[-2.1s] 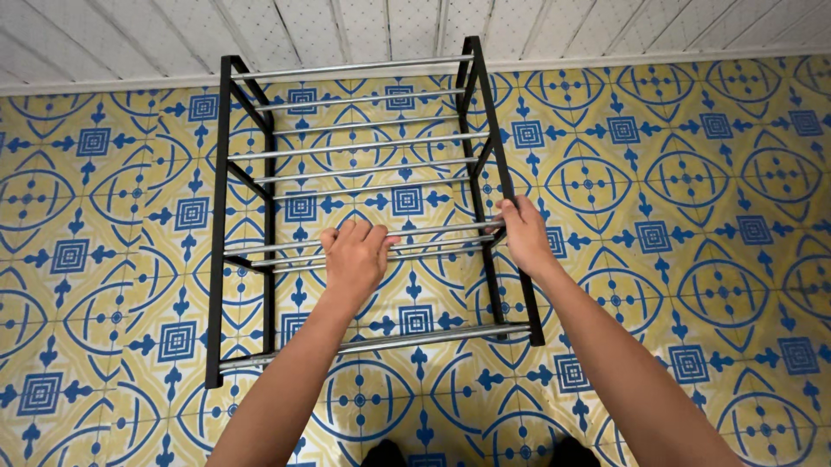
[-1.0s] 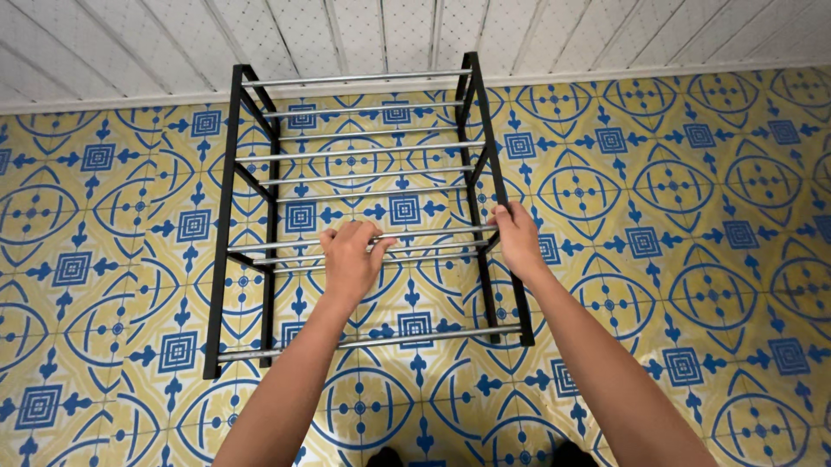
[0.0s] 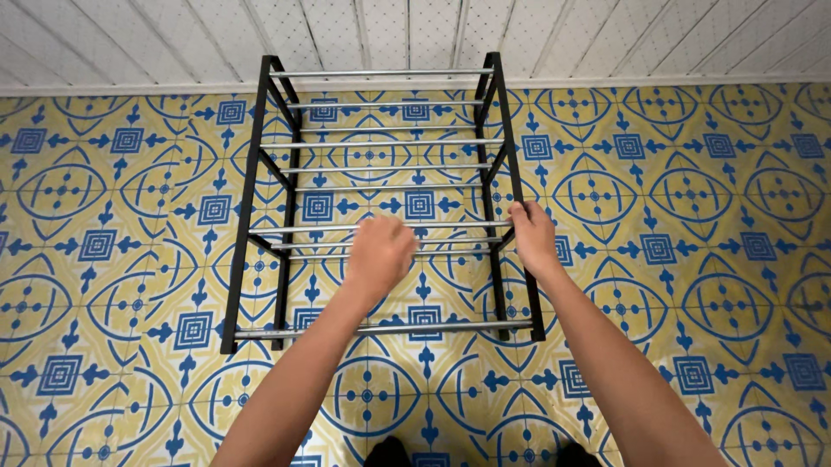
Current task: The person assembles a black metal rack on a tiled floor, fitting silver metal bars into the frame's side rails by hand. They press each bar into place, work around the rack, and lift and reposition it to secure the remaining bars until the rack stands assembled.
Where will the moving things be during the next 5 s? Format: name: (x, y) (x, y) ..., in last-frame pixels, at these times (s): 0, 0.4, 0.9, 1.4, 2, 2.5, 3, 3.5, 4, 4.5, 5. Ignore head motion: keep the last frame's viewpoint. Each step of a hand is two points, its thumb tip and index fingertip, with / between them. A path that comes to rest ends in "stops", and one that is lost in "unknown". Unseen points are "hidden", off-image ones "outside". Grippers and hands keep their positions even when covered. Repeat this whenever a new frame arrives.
left hand: (413, 246)/(410, 240) (412, 251)/(407, 239) (410, 244)/(406, 247) (414, 242)/(399, 241) (414, 299)/(403, 280) (413, 332)/(405, 327) (412, 321)/(410, 317) (419, 317)/(412, 316) (416, 322)/(403, 322) (418, 320)/(399, 322) (414, 345)/(412, 326)
right hand: (517, 204)/(511, 211) (519, 204)/(509, 219) (519, 205)/(506, 219) (519, 201)/(504, 214) (508, 220)/(516, 216) (526, 283)/(516, 294) (525, 271)/(512, 279) (525, 268)/(517, 280) (519, 256)/(514, 276) (520, 256)/(516, 276) (532, 317)/(523, 298)

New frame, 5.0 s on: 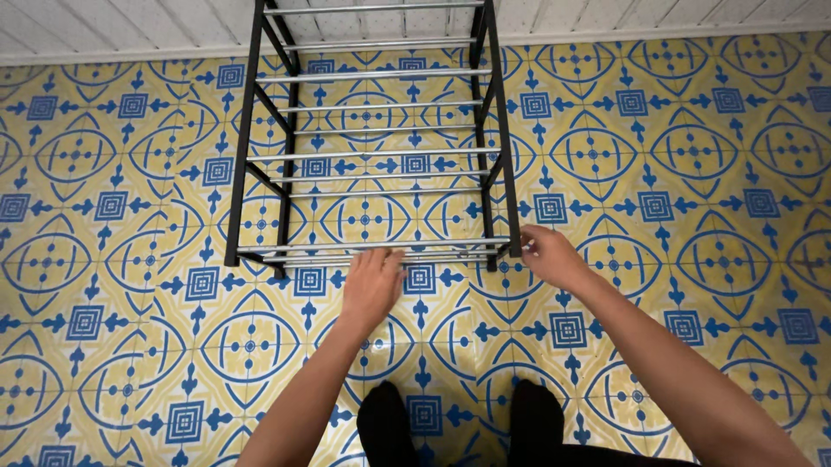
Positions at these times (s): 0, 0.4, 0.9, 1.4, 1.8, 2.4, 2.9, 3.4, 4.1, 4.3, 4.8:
black metal rack with silver bars: (377, 131) (379, 120) (376, 118) (380, 116) (379, 117) (387, 122) (395, 136) (421, 141) (417, 135) stops
left hand: (403, 276)/(401, 257) (406, 251)/(404, 245) (406, 246)/(403, 248) (414, 248)/(409, 241) (415, 246)/(417, 248) (417, 258)/(412, 237) (355, 242)/(344, 225) (319, 229)/(287, 204) (313, 245)/(286, 218) (303, 251)/(288, 229) (303, 249)/(292, 235)
right hand: (521, 253)/(513, 234) (502, 249)/(508, 242) (505, 246)/(507, 238) (508, 242)/(511, 247) (514, 240)/(511, 228) (548, 191)/(537, 179) (418, 248)/(415, 234) (460, 249)/(456, 242) (398, 249)/(395, 238) (397, 247)/(396, 236) (397, 240)/(397, 240)

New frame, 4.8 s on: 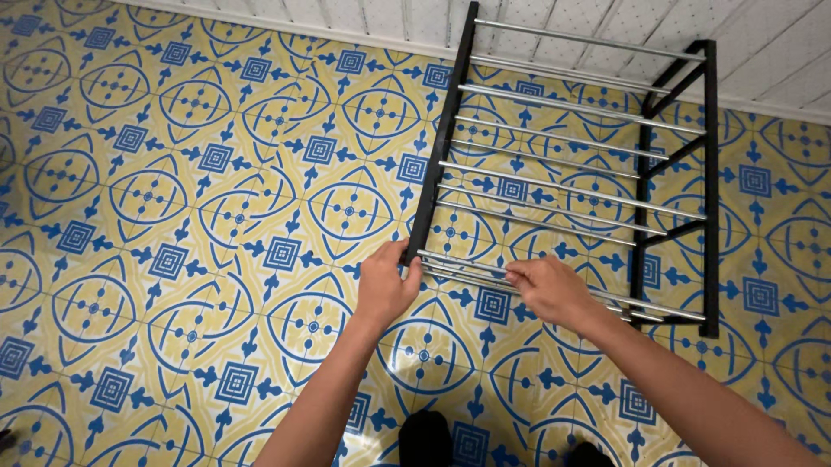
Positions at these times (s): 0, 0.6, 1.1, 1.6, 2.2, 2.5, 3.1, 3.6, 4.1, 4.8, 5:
black metal rack with silver bars: (561, 171) (552, 170) (557, 174) (557, 175) (554, 175) (559, 194) (559, 200) (567, 212) (569, 219) (572, 222) (575, 224)
left hand: (416, 260)/(409, 243) (412, 255)/(403, 238) (415, 255)/(406, 240) (415, 256)/(404, 240) (416, 254)/(407, 235) (420, 248)/(409, 227) (433, 211)/(420, 202) (429, 217)/(422, 201) (430, 225)/(425, 206) (433, 233)/(426, 212) (434, 238)/(425, 219)
right hand: (509, 273)/(505, 272) (501, 271)/(504, 271) (502, 268)/(502, 275) (497, 271)/(496, 267) (492, 268)/(491, 273) (490, 295)/(498, 305) (560, 226)/(562, 218) (559, 236)/(558, 235) (555, 238)/(562, 253) (549, 250)/(545, 240) (545, 254)/(549, 249)

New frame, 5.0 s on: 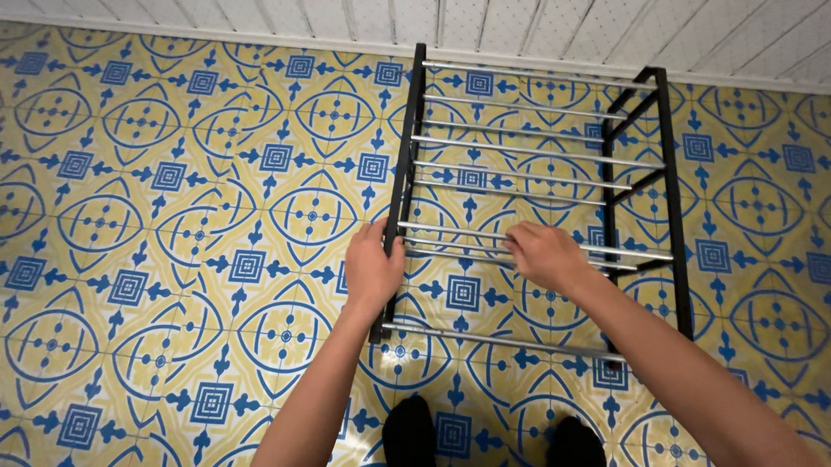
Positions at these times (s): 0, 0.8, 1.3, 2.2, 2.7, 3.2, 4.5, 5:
black metal rack with silver bars: (531, 211) (534, 226) (533, 225) (533, 228) (536, 236) (536, 237) (531, 278) (530, 281)
left hand: (398, 239)/(388, 221) (401, 242)/(389, 223) (401, 242)/(391, 224) (400, 243)/(389, 226) (399, 249)/(386, 233) (410, 214)/(396, 198) (410, 221)/(400, 210) (408, 220)/(397, 210)
right hand: (506, 243)/(510, 238) (516, 258)/(520, 246) (519, 259)/(519, 254) (522, 259)/(518, 257) (514, 261)/(520, 275) (540, 196)/(541, 174) (532, 227)/(529, 227) (522, 225)/(524, 232)

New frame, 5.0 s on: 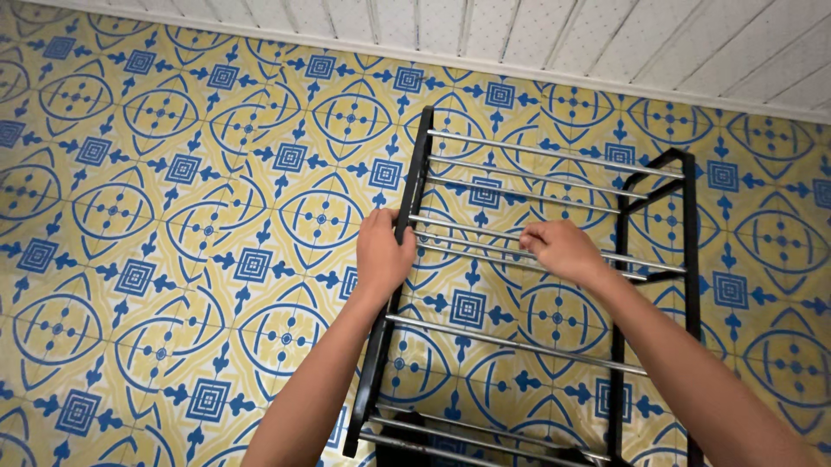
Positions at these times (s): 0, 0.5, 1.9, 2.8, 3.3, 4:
black metal rack with silver bars: (527, 297) (527, 302) (534, 323) (533, 324) (530, 332) (528, 332)
left hand: (409, 228)/(398, 217) (409, 233)/(399, 220) (422, 176)/(413, 152) (422, 177)/(413, 151) (424, 179)/(414, 157) (426, 181)/(414, 159)
right hand: (523, 240)/(525, 246) (526, 244)/(523, 246) (536, 184)/(538, 173) (539, 178)/(541, 188) (534, 179)/(537, 181) (535, 180)/(538, 188)

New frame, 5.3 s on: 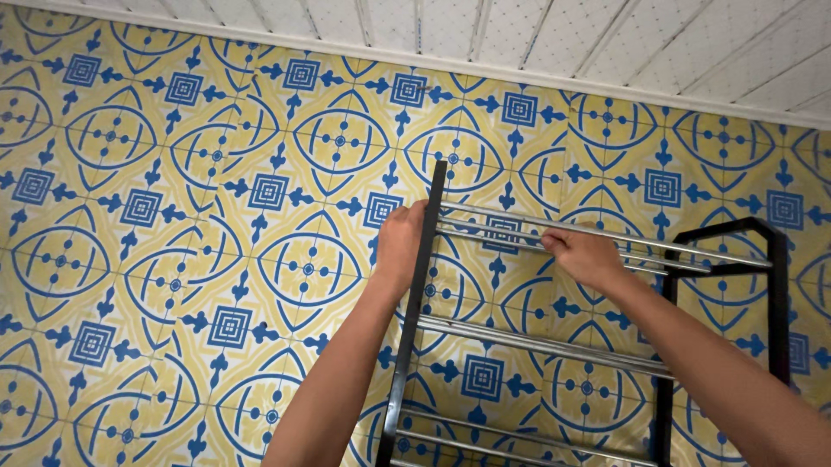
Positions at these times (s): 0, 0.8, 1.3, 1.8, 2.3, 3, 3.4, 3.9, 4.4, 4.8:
black metal rack with silver bars: (567, 400) (560, 394) (560, 387) (565, 359) (564, 341) (569, 341) (568, 346) (559, 337) (564, 329) (563, 316)
left hand: (426, 220)/(428, 201) (431, 228)/(428, 205) (442, 290)/(425, 267) (445, 263)/(427, 253) (425, 278)/(427, 263) (419, 275)/(424, 263) (420, 274)/(423, 265) (416, 272)/(420, 259) (419, 263)/(421, 250) (426, 254)/(423, 241)
right hand: (544, 240)/(543, 240) (531, 254)/(535, 225) (524, 314)/(521, 303) (546, 298)/(538, 291) (552, 291)/(552, 281) (553, 289)/(549, 288) (548, 286)/(550, 285) (542, 290)/(544, 286) (551, 280)/(544, 276) (548, 270)/(548, 266)

